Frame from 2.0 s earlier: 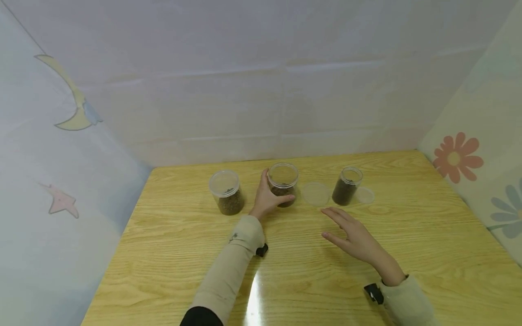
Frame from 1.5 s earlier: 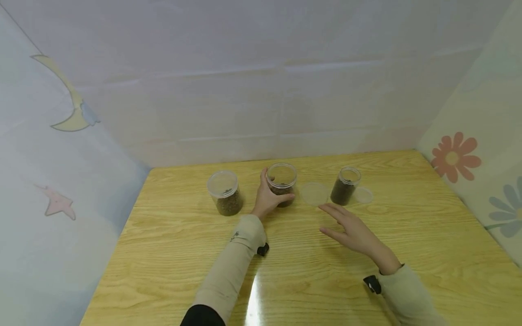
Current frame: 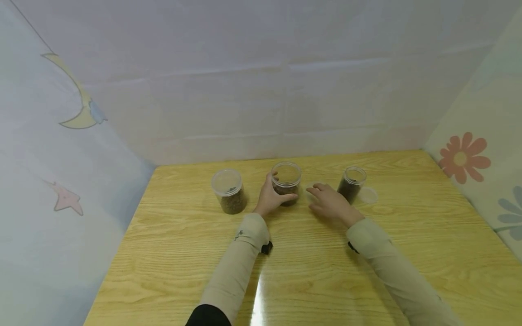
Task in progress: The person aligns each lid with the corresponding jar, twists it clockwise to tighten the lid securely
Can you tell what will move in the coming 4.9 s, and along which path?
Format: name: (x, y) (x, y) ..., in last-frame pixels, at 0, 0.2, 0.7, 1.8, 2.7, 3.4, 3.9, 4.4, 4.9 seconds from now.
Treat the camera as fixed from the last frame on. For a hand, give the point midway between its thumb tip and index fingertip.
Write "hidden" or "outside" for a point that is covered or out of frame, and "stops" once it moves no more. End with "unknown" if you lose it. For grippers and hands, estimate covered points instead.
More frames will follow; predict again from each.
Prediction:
wide clear jar with dark contents: (286, 185) (287, 185) (287, 185) (285, 186) (284, 189) (285, 194) (284, 196) (285, 200) (286, 205)
large translucent plastic lid: (314, 191) (311, 193) (310, 193) (311, 194) (313, 202) (316, 206) (318, 210) (319, 212) (321, 214)
left hand: (292, 182) (292, 182) (292, 182) (291, 184) (290, 186) (292, 190) (290, 194) (292, 199) (293, 204)
right hand: (315, 199) (316, 198) (315, 197) (315, 196) (315, 201) (318, 204) (320, 207) (322, 208) (324, 210)

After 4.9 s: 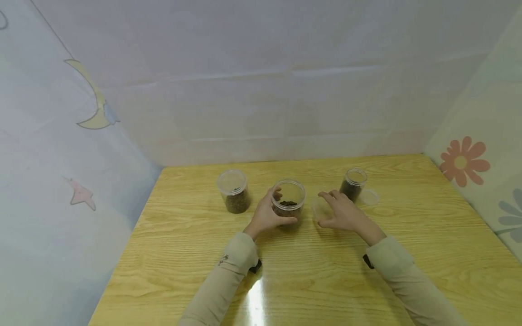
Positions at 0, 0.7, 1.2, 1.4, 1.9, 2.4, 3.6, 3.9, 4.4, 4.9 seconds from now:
wide clear jar with dark contents: (288, 204) (289, 209) (288, 211) (289, 213) (288, 215) (289, 219) (291, 223) stops
large translucent plastic lid: (321, 211) (324, 214) (325, 215) (326, 217) (326, 220) (329, 222) (333, 218) (330, 218) (324, 218) (315, 218)
left hand: (295, 203) (296, 207) (295, 211) (295, 212) (295, 215) (297, 220) (294, 225) stops
right hand: (325, 209) (325, 212) (327, 215) (328, 216) (327, 219) (330, 220) (331, 217) (328, 216) (322, 216) (313, 217)

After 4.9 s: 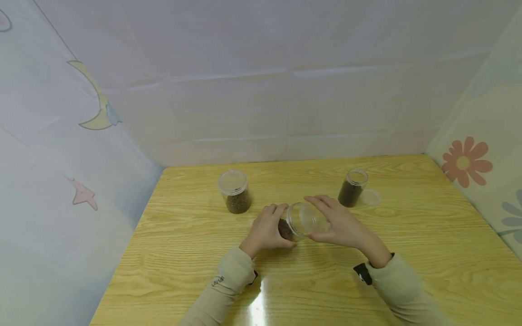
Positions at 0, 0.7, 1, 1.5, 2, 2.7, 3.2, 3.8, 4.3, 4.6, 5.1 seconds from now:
large translucent plastic lid: (315, 218) (305, 219) stops
right hand: (313, 217) (305, 217) (304, 218) (302, 219) (303, 218) (303, 218) (296, 222) (299, 217) (300, 215) stops

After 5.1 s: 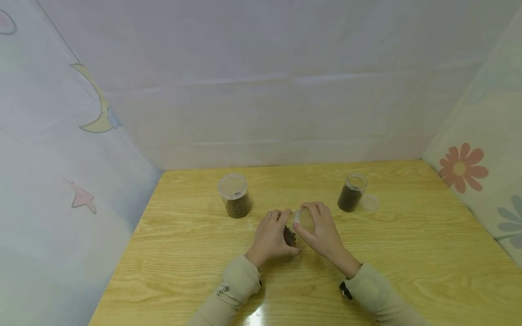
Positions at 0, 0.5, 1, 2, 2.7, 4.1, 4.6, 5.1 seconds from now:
right hand: (302, 216) (306, 218) (306, 218) (316, 226) (314, 225) stops

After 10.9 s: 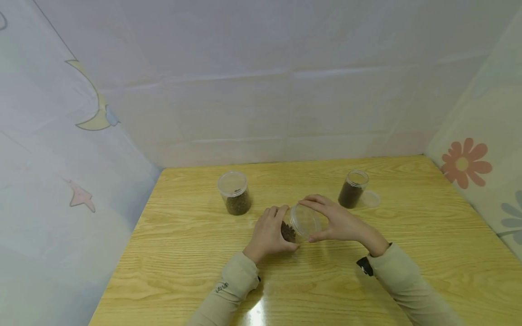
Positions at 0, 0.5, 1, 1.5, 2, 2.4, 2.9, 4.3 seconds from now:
wide clear jar with dark contents: (294, 226) (294, 226) (295, 226) (295, 224) (293, 221) (289, 220) (289, 212) (288, 190)
large translucent plastic lid: (306, 220) (305, 220) (305, 220) (303, 218) (298, 215) (293, 214) (291, 205) (288, 181)
left hand: (299, 227) (299, 227) (299, 227) (298, 226) (296, 224) (296, 222) (296, 214) (295, 189)
right hand: (309, 222) (308, 221) (309, 220) (311, 217) (327, 214) (333, 218) (339, 220) (339, 225)

